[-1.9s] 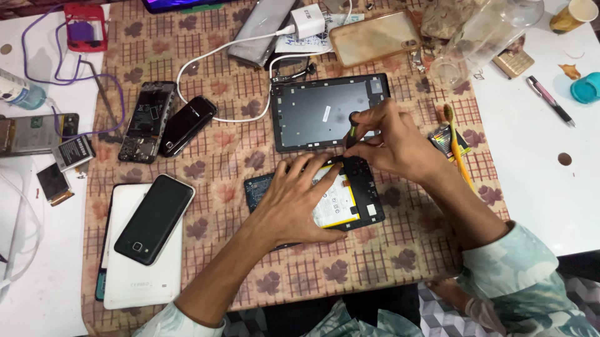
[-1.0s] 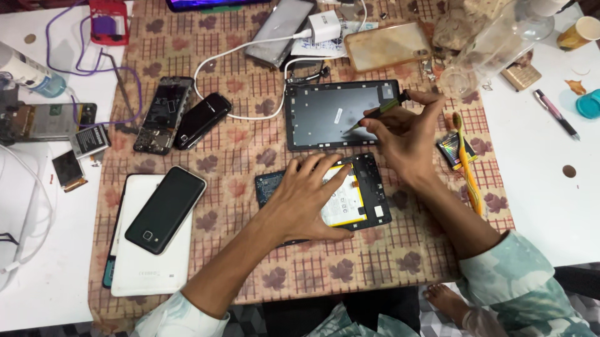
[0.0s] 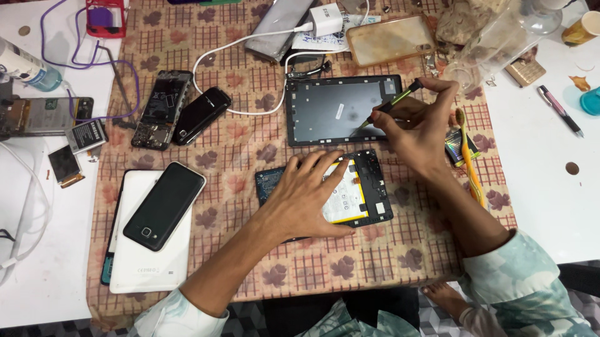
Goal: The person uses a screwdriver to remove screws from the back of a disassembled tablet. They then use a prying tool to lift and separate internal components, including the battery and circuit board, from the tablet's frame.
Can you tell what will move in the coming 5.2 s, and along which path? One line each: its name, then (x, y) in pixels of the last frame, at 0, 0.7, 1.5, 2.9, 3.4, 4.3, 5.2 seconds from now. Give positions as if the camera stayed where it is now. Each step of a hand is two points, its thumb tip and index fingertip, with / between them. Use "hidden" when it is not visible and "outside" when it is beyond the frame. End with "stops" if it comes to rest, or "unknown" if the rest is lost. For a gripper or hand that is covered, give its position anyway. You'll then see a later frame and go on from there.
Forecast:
green and black screwdriver: (388, 105) (399, 113) (396, 116) (384, 134) (377, 134) (371, 135) (375, 129)
right hand: (378, 114)/(419, 86) (391, 124)/(425, 91) (392, 124)/(421, 90) (382, 142)/(406, 116) (371, 150)/(403, 118) (370, 147)/(386, 121) (370, 146)/(396, 115)

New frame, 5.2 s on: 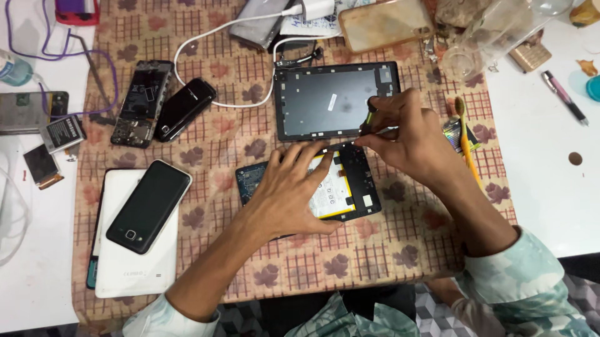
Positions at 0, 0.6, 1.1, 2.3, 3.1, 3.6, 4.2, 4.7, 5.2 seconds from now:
right hand: (362, 138)/(389, 105) (370, 136)/(383, 97) (369, 134)/(372, 86) (367, 136)/(373, 93) (363, 137)/(383, 101) (358, 134)/(382, 105) (357, 137)/(383, 106) (356, 134)/(390, 100) (354, 136)/(387, 108)

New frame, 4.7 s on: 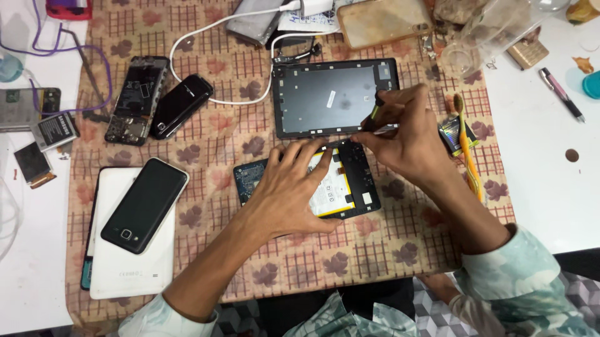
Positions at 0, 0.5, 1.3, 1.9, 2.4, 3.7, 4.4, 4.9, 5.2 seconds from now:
green and black screwdriver: (373, 115) (369, 120) (475, 71) (395, 244) (360, 172) (364, 89) (358, 88) (357, 89) (348, 99)
opened tablet with exposed battery: (307, 188) (306, 187) (312, 199) (323, 210) (316, 200) (308, 170) stops
left hand: (333, 230)/(323, 154) (334, 227)/(323, 155) (348, 228)/(318, 158) (309, 205)/(286, 198) (306, 250)/(298, 223) (331, 211)/(313, 126) (326, 208)/(313, 126) stops
right hand: (358, 131)/(392, 97) (356, 134)/(389, 105) (445, 82)/(527, 59) (373, 254)/(383, 220) (334, 211)/(353, 162) (367, 95)/(375, 37) (346, 105)/(376, 57) (346, 106)/(373, 60) (339, 120)/(363, 71)

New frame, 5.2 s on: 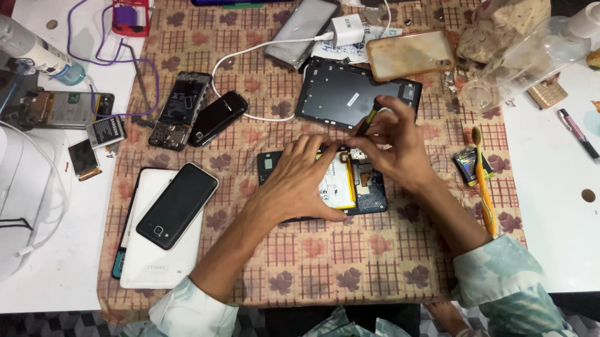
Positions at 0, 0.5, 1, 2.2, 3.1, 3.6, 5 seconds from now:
green and black screwdriver: (366, 123) (357, 119) (359, 117) (358, 110) (365, 112) (359, 114) (361, 115)
left hand: (338, 224)/(329, 144) (339, 226)/(325, 147) (339, 224)/(334, 150) (340, 224)/(342, 155) (340, 171)/(316, 128) (340, 155)/(337, 132) (343, 153)/(340, 124)
right hand: (356, 141)/(382, 98) (345, 138)/(362, 94) (351, 134)/(361, 92) (349, 129)/(360, 77) (354, 133)/(366, 80) (354, 136)/(364, 86) (355, 136)/(370, 83)

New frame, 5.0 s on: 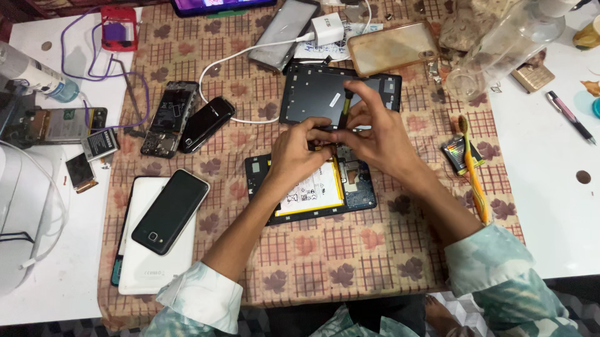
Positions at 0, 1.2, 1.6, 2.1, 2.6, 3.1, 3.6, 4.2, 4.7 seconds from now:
green and black screwdriver: (344, 113) (347, 111) (363, 108) (413, 86) (413, 89) (406, 95) (377, 106) (359, 117) (358, 110)
left hand: (330, 152)/(327, 124) (334, 152)/(328, 126) (333, 153)/(330, 128) (331, 154)/(342, 136) (336, 152)/(332, 147) (351, 156)/(332, 151) (332, 142)/(331, 137) (342, 162)/(335, 141) (338, 156)/(339, 143)
right hand: (340, 134)/(350, 81) (342, 136)/(351, 80) (350, 126)/(381, 70) (397, 98)/(451, 53) (393, 103)/(449, 52) (387, 111)/(436, 59) (365, 121)/(398, 70) (347, 138)/(366, 88) (352, 133)/(362, 83)

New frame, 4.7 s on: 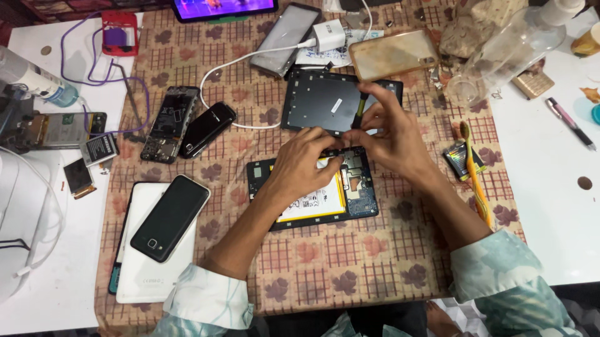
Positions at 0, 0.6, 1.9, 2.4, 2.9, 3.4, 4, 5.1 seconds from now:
left hand: (339, 161)/(339, 147) (342, 160)/(339, 145) (343, 161)/(341, 145) (342, 162)/(342, 157) (343, 160)/(343, 150) (343, 150)/(339, 147) (344, 150)/(341, 147) (341, 154)/(340, 149)
right hand: (352, 137)/(363, 87) (349, 138)/(356, 85) (351, 137)/(360, 83) (350, 139)/(360, 81) (349, 140)/(358, 87) (354, 139)/(363, 90) (353, 140)/(351, 91) (351, 143)/(350, 91)

